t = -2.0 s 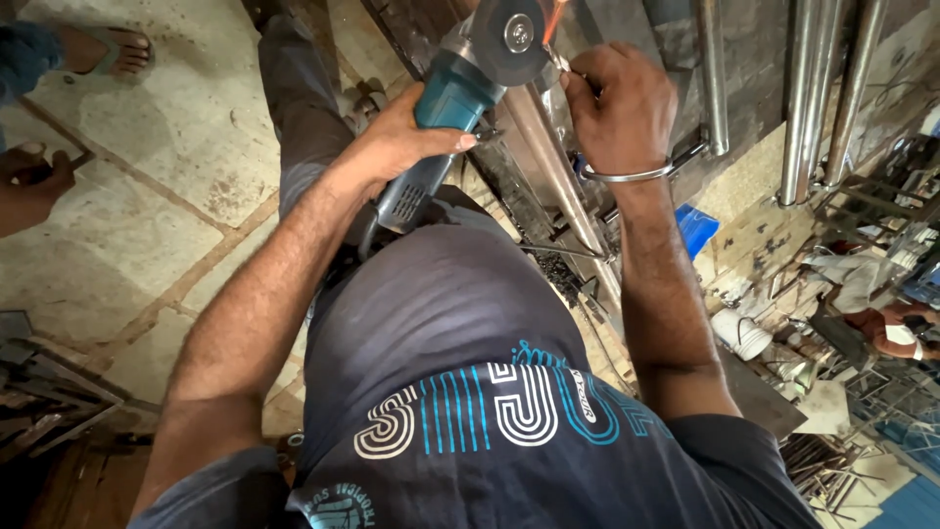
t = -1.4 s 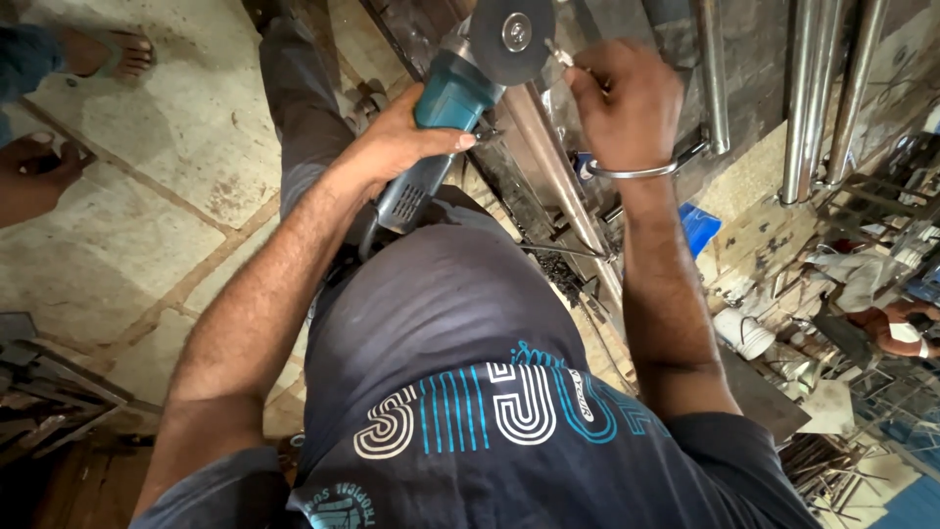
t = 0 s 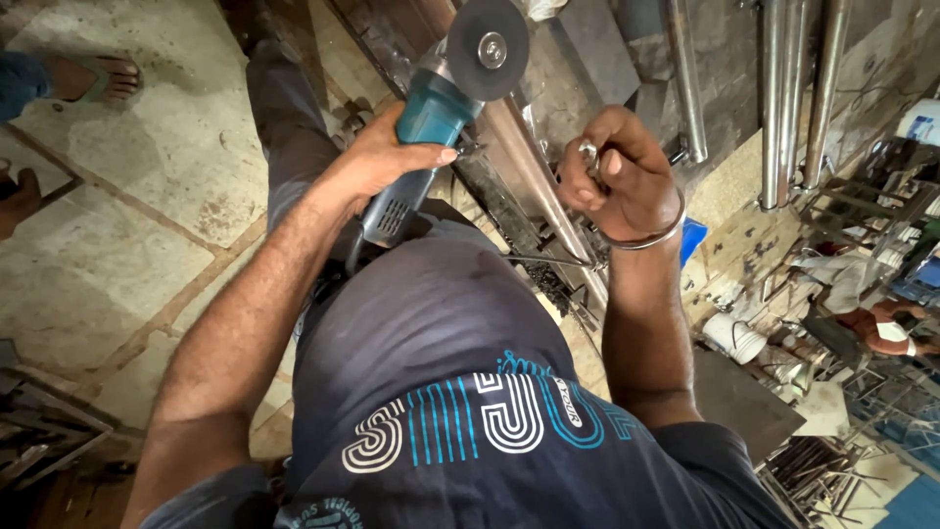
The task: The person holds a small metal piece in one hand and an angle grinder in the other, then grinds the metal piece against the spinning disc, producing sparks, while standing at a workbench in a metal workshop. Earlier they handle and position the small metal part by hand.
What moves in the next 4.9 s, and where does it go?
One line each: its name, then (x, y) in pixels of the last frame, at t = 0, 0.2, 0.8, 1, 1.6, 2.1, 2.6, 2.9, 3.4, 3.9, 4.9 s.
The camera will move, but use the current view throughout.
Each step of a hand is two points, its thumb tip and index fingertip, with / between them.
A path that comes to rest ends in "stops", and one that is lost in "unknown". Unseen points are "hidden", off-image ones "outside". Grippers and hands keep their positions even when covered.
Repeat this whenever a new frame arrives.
small metal drill bit: (592, 159) (596, 152) (599, 151) (601, 150) (555, 83) (550, 86) (547, 87) (548, 88) (549, 86) (548, 88) (559, 86)
right hand: (616, 160)/(592, 147) (614, 167)/(597, 150) (622, 160)/(592, 153) (624, 160)/(590, 151) (555, 87)/(563, 77) (546, 88)/(556, 82) (541, 89)/(552, 87) (544, 89)/(554, 89) (546, 92)/(554, 84) (546, 89)/(554, 87) (567, 100)/(571, 86)

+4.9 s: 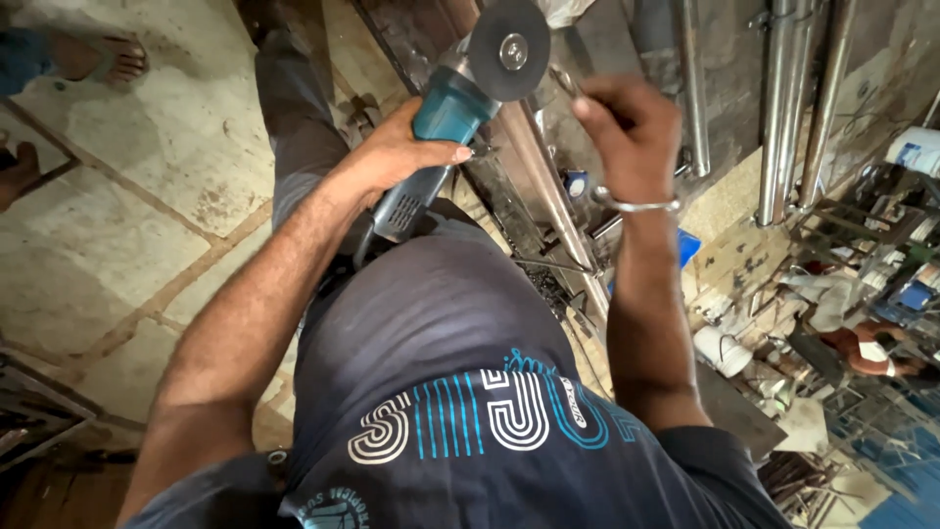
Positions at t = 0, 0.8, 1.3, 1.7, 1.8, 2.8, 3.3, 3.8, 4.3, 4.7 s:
small metal drill bit: (574, 91) (644, 197) (618, 196) (621, 176) (621, 174) (560, 88) (557, 90) (559, 89) (558, 90) (592, 109)
right hand: (581, 105)/(586, 91) (643, 192)/(620, 182) (625, 203)/(615, 184) (635, 184)/(613, 169) (636, 181)/(611, 167) (557, 91)/(567, 85) (557, 93)/(564, 89) (558, 95)/(566, 89) (556, 94)/(564, 92) (609, 126)/(602, 108)

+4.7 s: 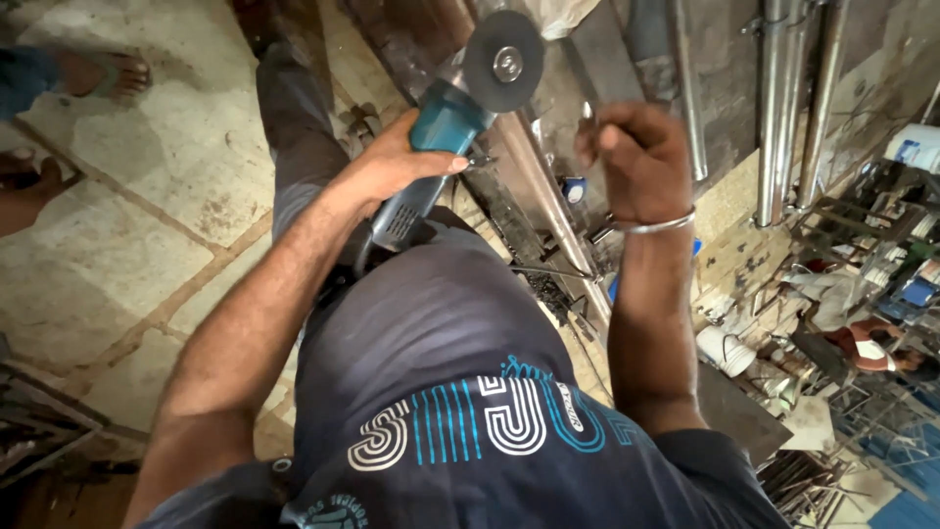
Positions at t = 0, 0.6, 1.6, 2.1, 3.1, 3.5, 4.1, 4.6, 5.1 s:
small metal drill bit: (589, 121) (622, 157) (621, 146) (563, 95) (555, 96) (554, 98) (552, 97) (552, 99) (567, 95)
right hand: (607, 138)/(599, 119) (632, 173)/(616, 151) (642, 159)/(620, 143) (564, 98)/(572, 93) (554, 98)/(562, 97) (554, 103)/(560, 99) (553, 100)/(560, 100) (552, 104)/(559, 102) (575, 110)/(577, 101)

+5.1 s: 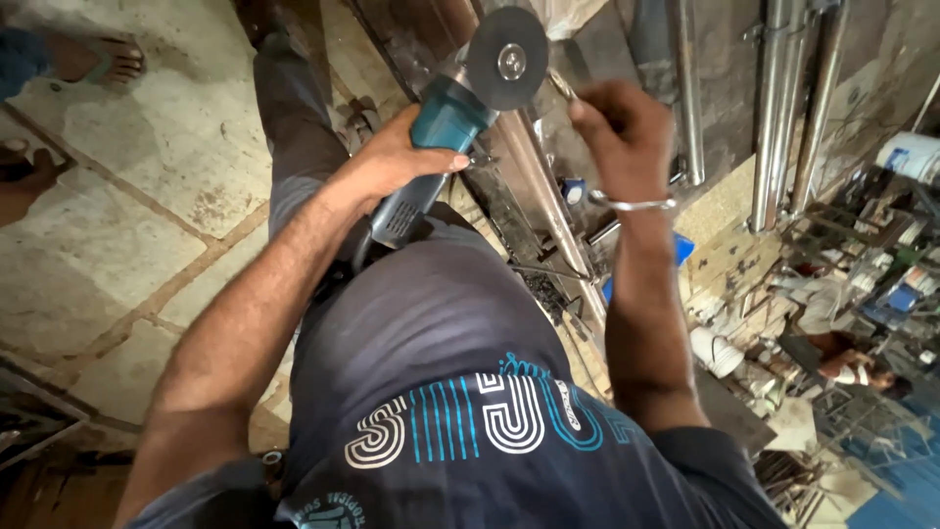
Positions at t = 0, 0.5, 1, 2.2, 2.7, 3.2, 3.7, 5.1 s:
teal angle grinder: (448, 125) (440, 123) (440, 122) (442, 122) (442, 121) (437, 120) (416, 117) (395, 112)
small metal drill bit: (570, 94) (620, 184) (619, 191) (553, 95) (551, 94) (594, 127) (622, 212) (726, 233)
left hand: (461, 164)/(443, 120) (457, 160)/(445, 122) (455, 161)/(439, 116) (458, 161)/(432, 114) (457, 160)/(433, 114) (454, 160)/(433, 114) (430, 153)/(413, 112) (413, 142)/(396, 107)
right hand: (578, 109)/(580, 100) (638, 188)/(609, 179) (636, 194)/(611, 187) (555, 100)/(565, 97) (553, 100)/(561, 96) (610, 145)/(601, 123) (634, 223)/(628, 196) (740, 239)/(717, 223)

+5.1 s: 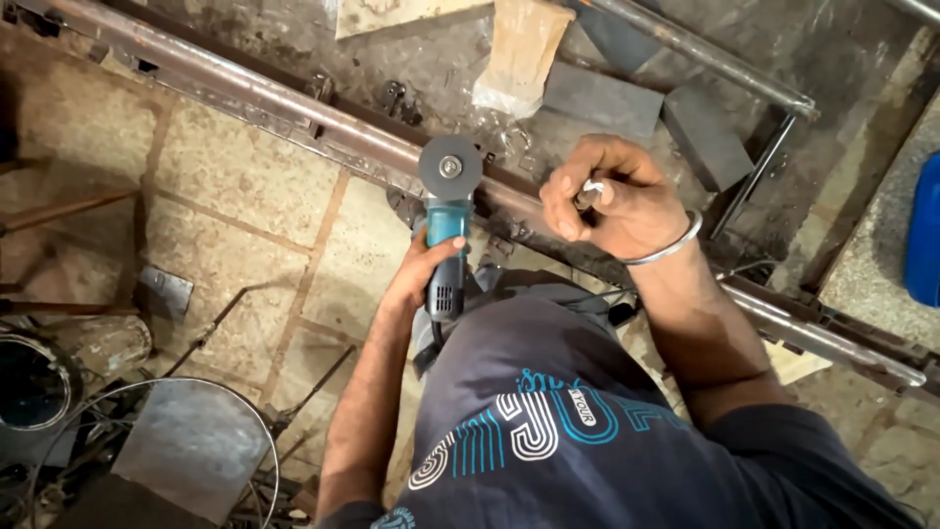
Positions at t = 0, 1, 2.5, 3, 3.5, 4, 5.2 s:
teal angle grinder: (446, 228) (458, 226) (471, 219) stops
small metal drill bit: (587, 194) (546, 174) (509, 165) (513, 164) (507, 166) (513, 163) (519, 167)
left hand: (461, 241)/(453, 223) (470, 244)/(465, 223) (481, 241)/(475, 215) stops
right hand: (604, 192)/(574, 192) (564, 181)/(539, 175) (508, 170)/(511, 163) (516, 167)/(514, 162) (507, 168)/(509, 163) (516, 166)/(517, 161) (527, 173)/(519, 165)

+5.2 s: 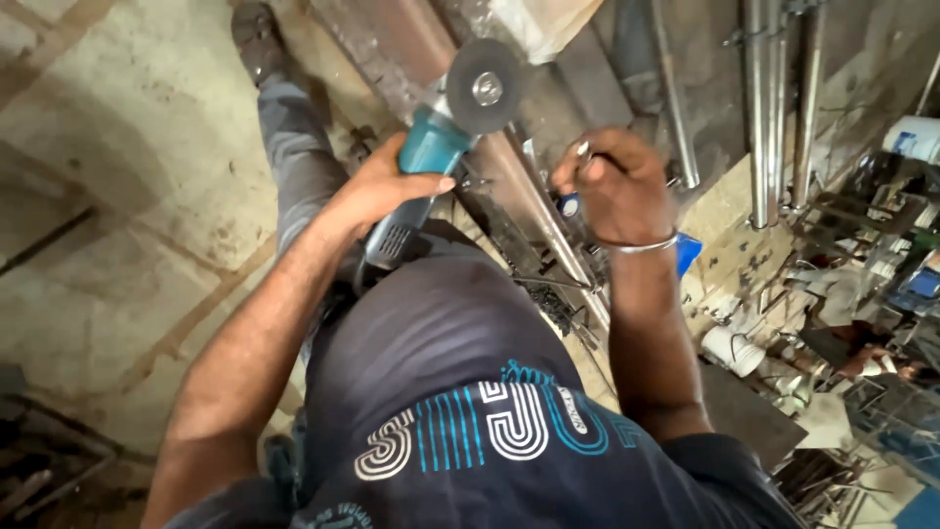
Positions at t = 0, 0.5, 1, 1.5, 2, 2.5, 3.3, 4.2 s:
small metal drill bit: (583, 153) (608, 211) (599, 212) (598, 183) (572, 140) (552, 124) (541, 120) (538, 120)
right hand: (594, 167)/(581, 149) (614, 216)/(602, 200) (606, 225)/(608, 194) (615, 194)/(583, 176) (588, 164)/(578, 149) (551, 131)/(558, 120) (540, 127)/(552, 120) (538, 127)/(547, 120)

